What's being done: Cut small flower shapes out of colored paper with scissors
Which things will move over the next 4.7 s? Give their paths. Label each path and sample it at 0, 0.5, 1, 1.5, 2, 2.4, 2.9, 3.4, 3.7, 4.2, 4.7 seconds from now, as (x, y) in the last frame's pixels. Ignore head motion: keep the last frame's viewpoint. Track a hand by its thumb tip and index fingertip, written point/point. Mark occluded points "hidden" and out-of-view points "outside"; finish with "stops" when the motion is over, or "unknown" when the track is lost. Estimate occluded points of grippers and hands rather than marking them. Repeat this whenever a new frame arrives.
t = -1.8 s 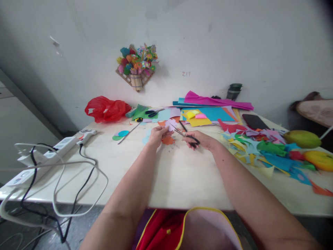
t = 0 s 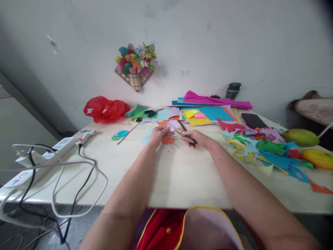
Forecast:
black-handled scissors: (184, 136) (184, 136) (184, 136) (184, 136) (186, 134) (189, 125) (191, 124) (186, 129) (187, 127) (184, 134) (183, 135)
lilac paper flower: (172, 126) (172, 126) (172, 126) (172, 126) (170, 124) (173, 125) (180, 130) (175, 130) (172, 130) (167, 127) (169, 127)
left hand: (171, 126)/(170, 130) (171, 126)/(168, 129) (170, 126)/(168, 129) (170, 126)/(168, 129) (168, 124)/(165, 128) (171, 126)/(168, 129) (177, 132)/(174, 133) unknown
right hand: (180, 139)/(185, 140) (180, 139)/(184, 140) (180, 138)/(183, 140) (180, 138)/(183, 140) (181, 138)/(186, 140) (183, 132)/(186, 128) (184, 129)/(187, 124) (181, 135)/(182, 128) (180, 133)/(184, 129) (179, 136)/(181, 139) (178, 136)/(180, 139)

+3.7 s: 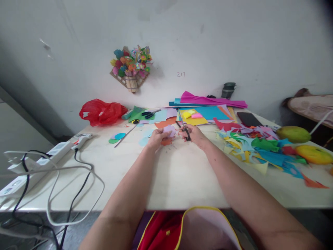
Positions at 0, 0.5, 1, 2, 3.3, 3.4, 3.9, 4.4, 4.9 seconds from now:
black-handled scissors: (184, 128) (181, 135) (181, 136) (180, 136) (182, 136) (181, 135) (182, 135) (184, 138) (184, 143)
left hand: (173, 132)/(172, 132) (167, 128)/(167, 126) (167, 128)/(168, 127) (169, 128)/(168, 127) (168, 128)/(168, 127) (167, 128)/(168, 126) (167, 127)/(166, 128) (165, 128)/(162, 132) (166, 134)/(165, 135)
right hand: (177, 134)/(181, 130) (176, 136)/(179, 139) (175, 137)/(178, 139) (175, 137)/(177, 139) (176, 139)/(178, 139) (177, 137)/(179, 139) (178, 138)/(183, 141) (181, 142)/(183, 144) (181, 148)/(182, 149)

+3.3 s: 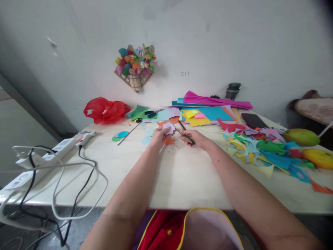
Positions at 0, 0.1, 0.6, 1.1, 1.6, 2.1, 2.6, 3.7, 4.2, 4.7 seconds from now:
black-handled scissors: (185, 135) (184, 135) (186, 134) (187, 138) (186, 143) stops
lilac paper flower: (169, 128) (169, 128) (168, 127) (168, 131) (170, 136) stops
left hand: (171, 128)/(171, 126) (170, 128)/(171, 126) (170, 126)/(169, 127) (168, 128)/(164, 131) (168, 133)/(168, 135) stops
right hand: (179, 138)/(181, 139) (179, 137)/(182, 139) (181, 138)/(186, 141) (184, 142)/(186, 144) (184, 148)/(184, 149) stops

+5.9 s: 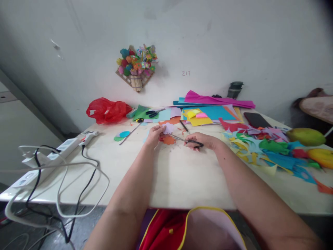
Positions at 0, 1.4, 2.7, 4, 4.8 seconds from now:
black-handled scissors: (187, 140) (187, 129) (184, 135) stops
lilac paper flower: (169, 129) (178, 137) (174, 132) stops
left hand: (167, 126)/(165, 129) (179, 134)/(176, 136) (175, 129)/(171, 132) stops
right hand: (184, 146)/(185, 147) (182, 134)/(184, 128) (178, 138)/(181, 138) stops

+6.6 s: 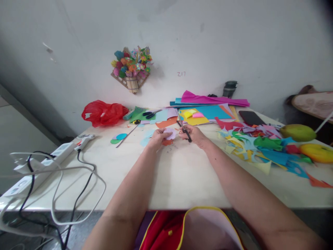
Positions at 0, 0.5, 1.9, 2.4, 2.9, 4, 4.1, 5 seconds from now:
lilac paper flower: (171, 133) (172, 136) (168, 130) stops
right hand: (177, 137)/(180, 130) (178, 135)/(181, 128) (177, 135)/(179, 135) (176, 138)/(179, 139) (176, 139)/(179, 140) (176, 138)/(178, 139) (176, 138)/(179, 139) (177, 139)/(181, 140)

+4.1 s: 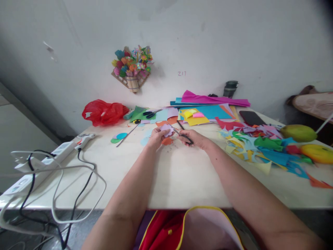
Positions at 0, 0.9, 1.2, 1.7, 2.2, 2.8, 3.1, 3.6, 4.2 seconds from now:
black-handled scissors: (182, 135) (183, 135) (183, 135) (185, 137) (186, 140) (185, 142) (184, 143) stops
lilac paper flower: (167, 130) (166, 129) (164, 127) (165, 130) (168, 134) (168, 136) stops
left hand: (171, 130)/(170, 129) (170, 129)/(168, 129) (166, 125)/(163, 128) (166, 125)/(163, 130) (168, 130)/(166, 134) (168, 131)/(166, 135) stops
right hand: (176, 138)/(179, 139) (177, 138)/(181, 140) (179, 138)/(184, 141) (182, 141)/(184, 143) (182, 145)/(184, 146) (182, 147)/(183, 147) (181, 150)/(181, 149) stops

